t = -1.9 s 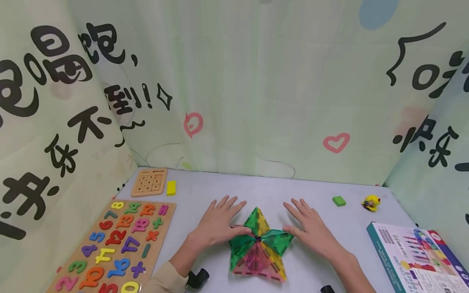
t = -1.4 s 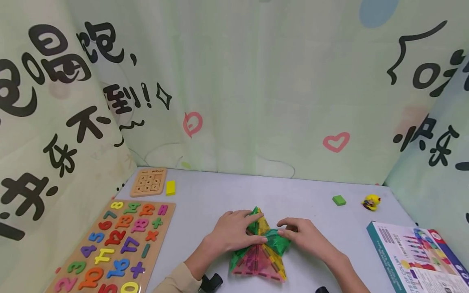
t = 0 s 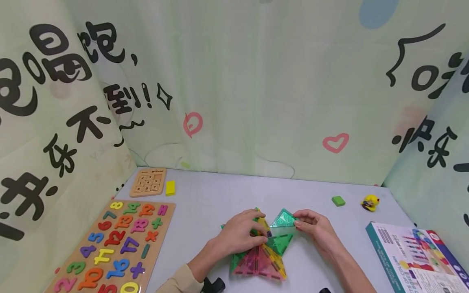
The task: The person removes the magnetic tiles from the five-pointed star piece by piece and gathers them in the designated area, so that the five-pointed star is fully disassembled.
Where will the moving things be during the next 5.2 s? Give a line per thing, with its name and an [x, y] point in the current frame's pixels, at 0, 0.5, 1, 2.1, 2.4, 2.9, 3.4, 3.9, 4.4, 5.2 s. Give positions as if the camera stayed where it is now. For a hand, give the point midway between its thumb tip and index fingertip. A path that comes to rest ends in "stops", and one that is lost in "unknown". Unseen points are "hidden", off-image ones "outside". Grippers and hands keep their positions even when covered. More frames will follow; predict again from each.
green triangle tile: [284, 220] [285, 198] [285, 193] stops
green triangle tile: [280, 243] [280, 243] [280, 243] [280, 243] [279, 243] [280, 243] [288, 232] [285, 213] [285, 208] [286, 208]
right hand: [298, 216] [299, 196] [297, 193] [294, 231] [293, 234] [294, 233] [303, 225] [301, 207] [301, 202] [281, 240]

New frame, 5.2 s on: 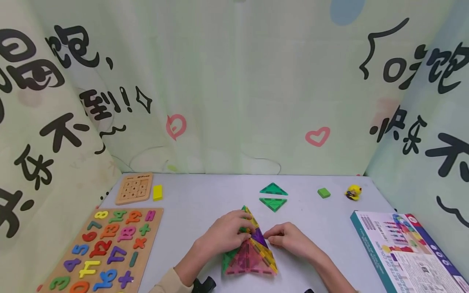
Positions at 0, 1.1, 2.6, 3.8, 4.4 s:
purple triangle tile: [259, 238] [259, 236] [274, 223] stops
left hand: [258, 232] [263, 228] [260, 237] [260, 240] [261, 243]
right hand: [271, 235] [264, 234] [285, 218] [274, 245] [275, 242]

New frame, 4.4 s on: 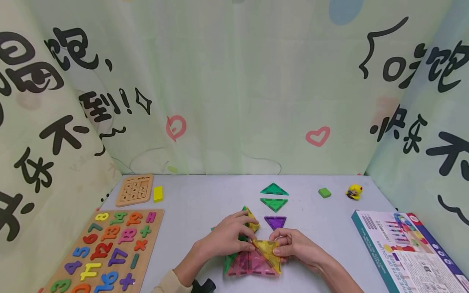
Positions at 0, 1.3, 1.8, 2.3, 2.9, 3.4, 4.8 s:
yellow triangle tile: [268, 251] [308, 209] [312, 211] stops
pink triangle tile: [258, 265] [258, 265] [258, 265] [257, 265] [258, 264] [263, 263] [292, 234]
right hand: [276, 243] [315, 204] [287, 231] [267, 260] [268, 259] [273, 257] [299, 229]

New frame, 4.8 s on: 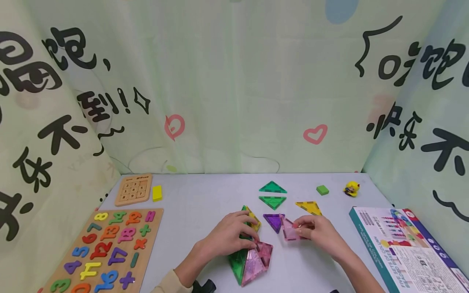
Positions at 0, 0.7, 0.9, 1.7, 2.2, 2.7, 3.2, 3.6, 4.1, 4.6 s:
pink triangle tile: [290, 231] [300, 223] stops
small pink triangle tile: [265, 252] [265, 252] [265, 252] [264, 251] [265, 253] [266, 252] [265, 251] [276, 246] [295, 248] [298, 246]
right hand: [297, 226] [311, 218] [311, 218] [269, 247] [273, 245] [273, 243] [274, 241] [287, 238] [305, 241] [300, 240]

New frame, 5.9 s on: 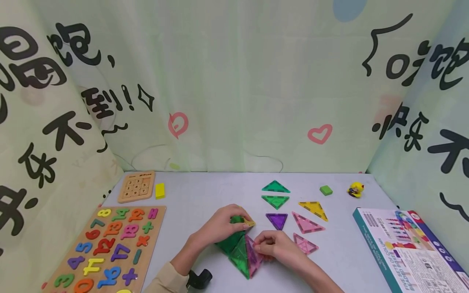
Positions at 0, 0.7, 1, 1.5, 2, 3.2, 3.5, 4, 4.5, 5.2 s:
yellow triangle tile: [248, 223] [248, 223] [248, 223] [247, 221] [243, 217] [234, 207] [234, 191] [238, 188] stops
left hand: [256, 221] [251, 220] [255, 222] [255, 221] [250, 216] [239, 199] [237, 185] [238, 186] [251, 216] [249, 218]
right hand: [258, 243] [255, 242] [254, 241] [253, 241] [251, 243] [252, 244] [254, 243] [254, 240] [254, 236] [253, 231]

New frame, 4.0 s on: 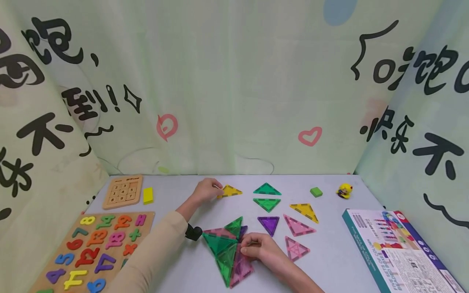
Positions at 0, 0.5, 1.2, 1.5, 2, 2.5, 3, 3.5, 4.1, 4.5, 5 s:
magnetic tile star: [231, 248] [231, 247] [231, 252] [232, 253] [233, 254] [233, 254] [233, 254] [233, 254] [233, 254] [233, 257] [234, 262]
green triangle tile: [235, 227] [235, 227] [231, 228] [230, 228] [227, 229] [225, 229] [224, 228] [228, 210] [231, 208] stops
purple triangle tile: [243, 230] [243, 230] [243, 230] [243, 230] [243, 230] [243, 230] [243, 230] [243, 230] [243, 230] [243, 230] [229, 240]
left hand: [230, 189] [243, 219] [241, 222] [238, 220] [235, 218] [231, 216] [228, 216] [228, 205] [229, 202] [235, 215] [241, 230]
right hand: [246, 245] [246, 241] [245, 235] [245, 236] [244, 234] [244, 234] [245, 234] [245, 236] [245, 236] [244, 239] [245, 243]

